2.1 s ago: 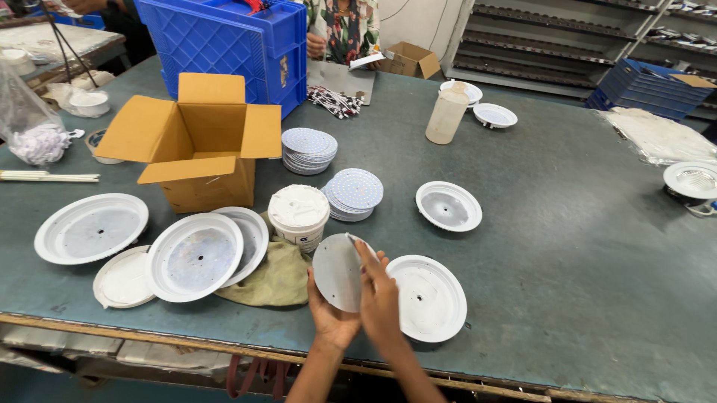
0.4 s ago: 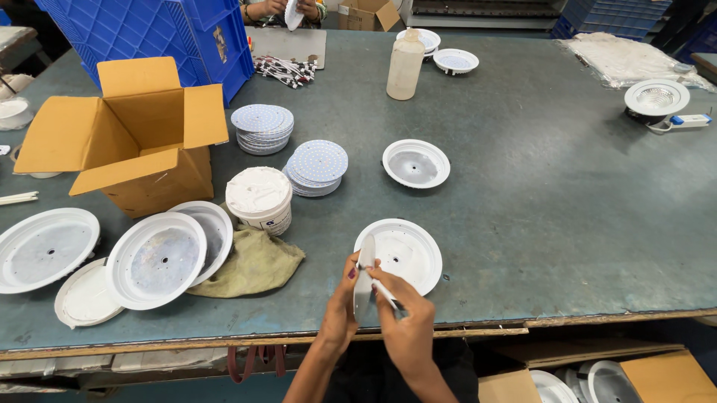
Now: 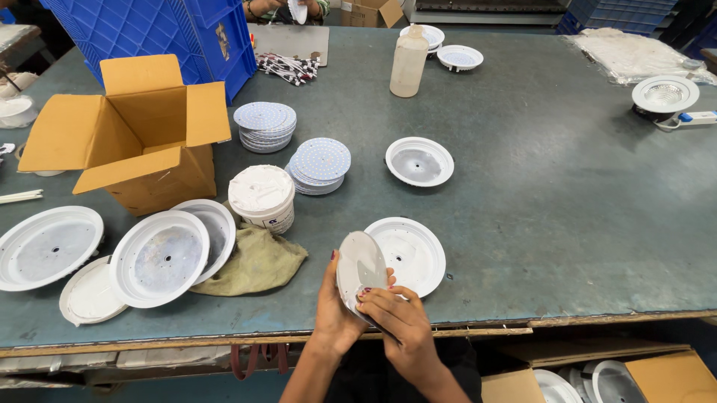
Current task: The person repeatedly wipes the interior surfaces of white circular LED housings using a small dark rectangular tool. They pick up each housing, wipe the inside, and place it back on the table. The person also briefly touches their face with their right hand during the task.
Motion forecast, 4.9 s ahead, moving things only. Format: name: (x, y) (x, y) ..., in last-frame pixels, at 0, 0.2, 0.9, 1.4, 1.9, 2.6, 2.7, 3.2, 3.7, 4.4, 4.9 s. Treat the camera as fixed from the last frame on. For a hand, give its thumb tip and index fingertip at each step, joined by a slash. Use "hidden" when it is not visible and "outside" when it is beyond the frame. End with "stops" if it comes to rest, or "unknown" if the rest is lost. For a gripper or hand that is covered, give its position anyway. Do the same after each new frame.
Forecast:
dark rectangular metal scraper: (372, 311) (388, 274) (392, 305) (401, 302) (382, 276) (367, 285) (372, 313) (370, 274) (373, 279) (376, 328) (498, 274)
round LED board with metal back: (362, 274) (364, 275) (364, 268) (379, 263) (368, 259) (364, 269) (361, 268) (358, 273) (367, 272) (350, 261) (362, 237)
left hand: (330, 256)/(375, 254) (329, 254)/(370, 250) (340, 265)/(363, 249) (379, 282)/(359, 232) (341, 277)/(351, 233) (336, 273)/(365, 248) (329, 268)/(361, 245) (317, 267)/(359, 250) (325, 270)/(365, 253) (305, 262)/(350, 240) (304, 232)/(354, 219)
right hand: (380, 315)/(363, 302) (403, 289)/(381, 276) (390, 305)/(380, 285) (393, 306)/(391, 300) (380, 280)/(378, 268) (376, 298)/(363, 273) (379, 317)/(362, 291) (386, 287)/(369, 264) (384, 291)/(371, 272) (386, 338)/(370, 307) (495, 277)/(497, 265)

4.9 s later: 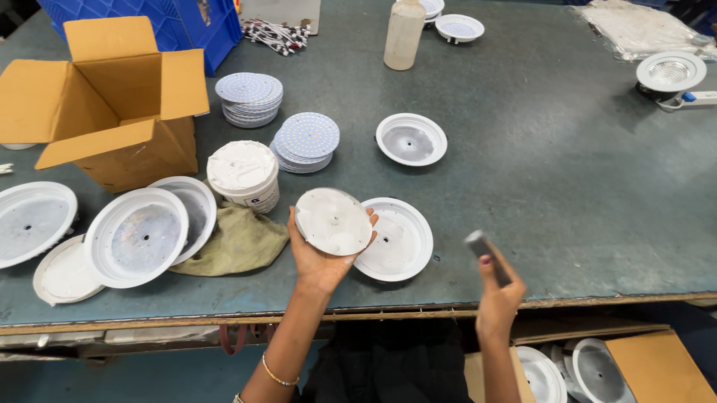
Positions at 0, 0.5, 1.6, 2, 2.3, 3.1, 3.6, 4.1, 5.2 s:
dark rectangular metal scraper: (486, 255) (520, 253) (519, 261) (530, 257) (509, 217) (274, 162) (267, 161) (264, 159) (383, 202)
round LED board with metal back: (333, 222) (400, 236) (657, 191) stops
white circular LED housing: (390, 238) (385, 238) (650, 187) stops
white circular LED housing: (411, 139) (411, 139) (411, 139) (397, 166) (379, 217) (384, 229) (379, 223) (375, 222) (368, 221)
left hand: (291, 211)/(343, 198) (398, 250)/(386, 207) (444, 174)/(440, 152) (388, 193)/(398, 190) (339, 221)/(332, 206) (359, 209)/(375, 205) (353, 205)/(371, 198) (349, 206)/(367, 197) (334, 198)/(359, 193)
right hand: (484, 258)/(486, 246) (514, 254)/(520, 242) (519, 262)/(524, 253) (530, 259)/(535, 251) (504, 217)/(510, 208) (281, 164)/(271, 161) (270, 172)/(255, 152) (263, 170)/(253, 148) (392, 213)/(383, 194)

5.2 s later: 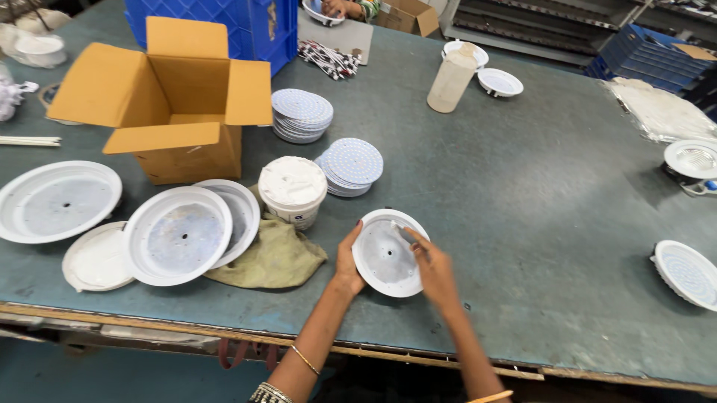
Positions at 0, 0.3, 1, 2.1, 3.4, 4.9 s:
dark rectangular metal scraper: (407, 236) (399, 245) (428, 258) (401, 307) (406, 293) (387, 300)
white circular LED housing: (390, 253) (390, 253) (401, 270) (404, 279) (401, 289) (399, 291)
left hand: (360, 223)/(384, 222) (356, 225)/(379, 224) (383, 264)/(385, 240) (388, 249)/(402, 250) (385, 272)/(390, 256) (374, 279)/(381, 260)
right hand: (415, 249)/(409, 228) (401, 266)/(396, 242) (431, 252)/(428, 262) (403, 321)/(385, 302) (414, 305)/(409, 286) (383, 307)/(383, 283)

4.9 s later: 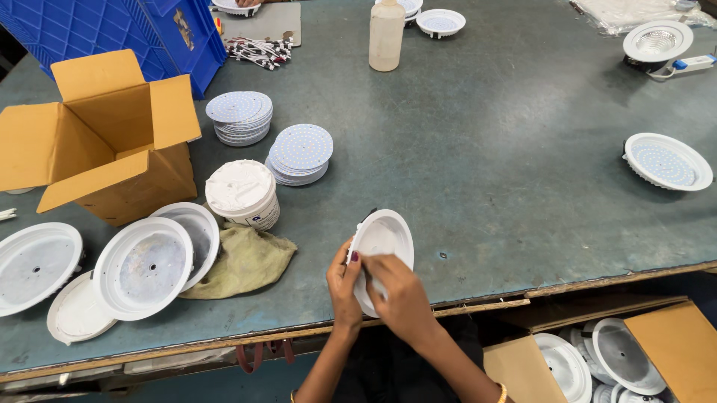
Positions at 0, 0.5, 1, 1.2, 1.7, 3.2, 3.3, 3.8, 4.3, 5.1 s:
dark rectangular metal scraper: (371, 272) (365, 269) (383, 253) (378, 301) (388, 290) (368, 164) (315, 161) (271, 179) (263, 182) (316, 198)
white circular LED housing: (381, 260) (379, 259) (377, 259) (378, 257) (382, 254) (389, 241) stops
round LED board with metal back: (304, 147) (304, 147) (304, 147) (304, 147) (304, 147) (315, 253) (311, 255) (311, 244) (310, 242) (310, 234)
left hand: (356, 256)/(361, 236) (348, 242)/(367, 236) (349, 240)/(367, 232) (349, 240)/(366, 234) (355, 238)/(370, 233) (269, 255)/(327, 219) (260, 260)/(323, 223) (262, 248)/(318, 214) (261, 247)/(317, 213) (266, 240)/(309, 212)
right hand: (369, 279)/(362, 257) (373, 280)/(359, 256) (387, 261)/(376, 244) (385, 301)/(373, 281) (392, 292)/(382, 274) (372, 169)/(370, 161) (319, 167)/(312, 159) (276, 181)/(267, 180) (270, 185)/(264, 176) (323, 203)/(314, 189)

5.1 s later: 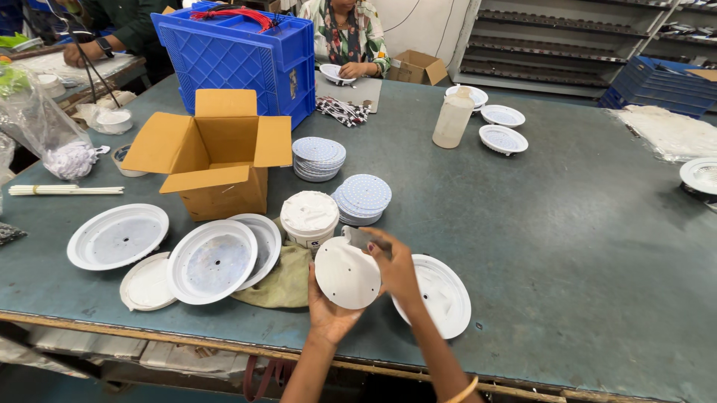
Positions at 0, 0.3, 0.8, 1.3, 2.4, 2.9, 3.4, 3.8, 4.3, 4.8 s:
dark rectangular metal scraper: (363, 240) (350, 273) (404, 280) (413, 287) (400, 289) (410, 310) (415, 324) (422, 306) (402, 311) (376, 301)
round LED board with metal back: (347, 272) (352, 275) (368, 288) (384, 285) (381, 299) (383, 296) (394, 287) (390, 280) (383, 279) (381, 284)
left hand: (308, 265)/(351, 251) (321, 273)/(359, 255) (350, 294)/(371, 264) (372, 308)/(386, 261) (351, 273)/(387, 274) (360, 277)/(394, 273) (397, 287)/(382, 247) (388, 296)/(367, 239) (370, 291)/(367, 241) (345, 280)/(386, 262)
right hand: (368, 246)/(363, 231) (359, 293)/(352, 261) (404, 277)/(397, 280) (402, 287)/(402, 275) (416, 302)/(399, 286) (412, 319)/(405, 298) (406, 322)/(405, 319) (414, 302)/(412, 300) (392, 311)/(393, 305) (387, 315)/(376, 291)

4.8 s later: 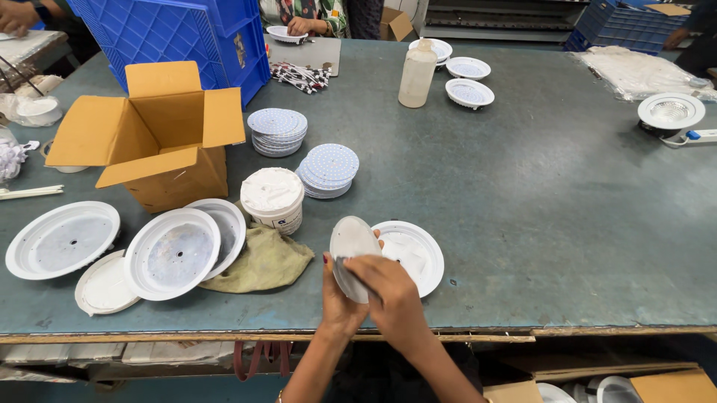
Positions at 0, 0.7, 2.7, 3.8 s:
dark rectangular metal scraper: (352, 272) (374, 290) hidden (513, 282)
white circular LED housing: (403, 259) (403, 259) (417, 249) (666, 222)
round LED board with metal back: (355, 255) (345, 258) (420, 249) (665, 224)
left hand: (320, 255)/(361, 232) (319, 253)/(349, 232) (420, 256)/(410, 222) (535, 225)/(531, 198)
right hand: (364, 284)/(351, 263) (372, 295)/(364, 276) (509, 225)/(508, 225) (526, 291)/(521, 279)

